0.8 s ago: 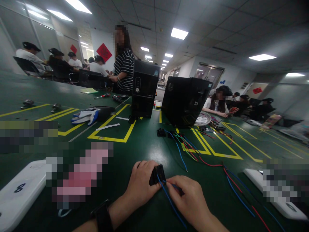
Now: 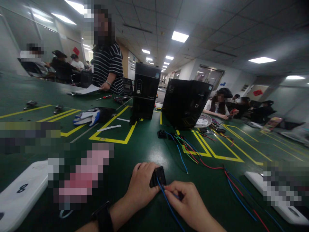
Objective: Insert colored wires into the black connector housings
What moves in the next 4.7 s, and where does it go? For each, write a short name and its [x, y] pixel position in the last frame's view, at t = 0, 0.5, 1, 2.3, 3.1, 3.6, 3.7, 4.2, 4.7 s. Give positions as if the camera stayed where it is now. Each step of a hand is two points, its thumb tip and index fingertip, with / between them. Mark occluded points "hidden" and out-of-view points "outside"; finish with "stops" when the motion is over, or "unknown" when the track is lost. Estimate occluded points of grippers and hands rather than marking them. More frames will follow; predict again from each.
right hand: [167, 190]/[166, 196] [169, 188]/[164, 191] [166, 192]/[166, 200] [171, 186]/[169, 191] [167, 191]/[164, 192] [168, 189]/[163, 187] [169, 187]/[164, 186] [165, 190]/[163, 195] [168, 186]/[166, 190]

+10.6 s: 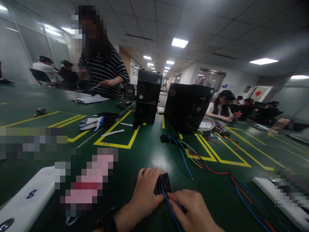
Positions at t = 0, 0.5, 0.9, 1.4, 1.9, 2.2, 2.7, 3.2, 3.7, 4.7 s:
small blue screwdriver: [176, 200] [178, 195] [177, 201] [178, 194] [176, 201] [178, 195] [177, 202] [179, 196] [178, 201] [178, 195]
right hand: [173, 201]/[166, 201] [176, 194]/[171, 195] [170, 200]/[168, 203] [176, 193]/[172, 197] [171, 202]/[166, 204] [176, 195]/[171, 196] [173, 201]/[169, 206] [177, 196]/[171, 196] [174, 199]/[169, 199] [176, 196]/[171, 195]

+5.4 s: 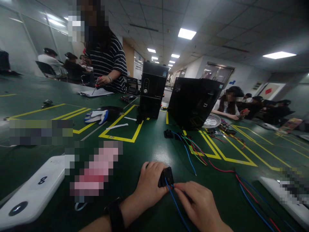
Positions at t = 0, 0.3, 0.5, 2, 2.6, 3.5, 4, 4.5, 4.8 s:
right hand: [180, 190]/[174, 189] [178, 194]/[171, 192] [179, 194]/[173, 194] [182, 189]/[176, 189] [178, 196]/[172, 197] [178, 197]/[170, 194] [181, 188]/[174, 186] [178, 194]/[171, 195] [181, 188]/[175, 186]

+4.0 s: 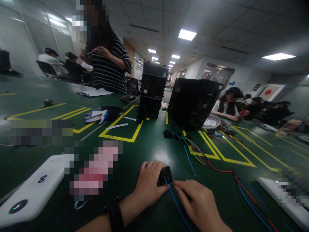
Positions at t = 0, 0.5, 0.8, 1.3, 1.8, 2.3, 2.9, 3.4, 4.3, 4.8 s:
small blue screwdriver: [180, 188] [179, 194] [180, 187] [180, 195] [181, 191] [182, 192] [182, 190] [180, 195] [182, 189] [179, 196]
right hand: [180, 188]/[173, 185] [176, 193]/[170, 194] [180, 187]/[174, 186] [175, 194]/[170, 197] [178, 191]/[172, 191] [177, 191]/[172, 192] [179, 191]/[172, 188] [176, 195]/[170, 193] [180, 190]/[174, 188] [176, 196]/[169, 194]

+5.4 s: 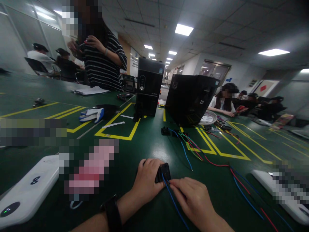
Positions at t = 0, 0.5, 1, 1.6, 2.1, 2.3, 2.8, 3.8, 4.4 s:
right hand: [175, 187]/[169, 185] [177, 187]/[174, 186] [174, 189]/[167, 187] [176, 188]/[171, 186] [174, 193]/[169, 190] [176, 187]/[171, 185] [173, 193]/[167, 193] [178, 186]/[174, 188] [173, 191]/[170, 195]

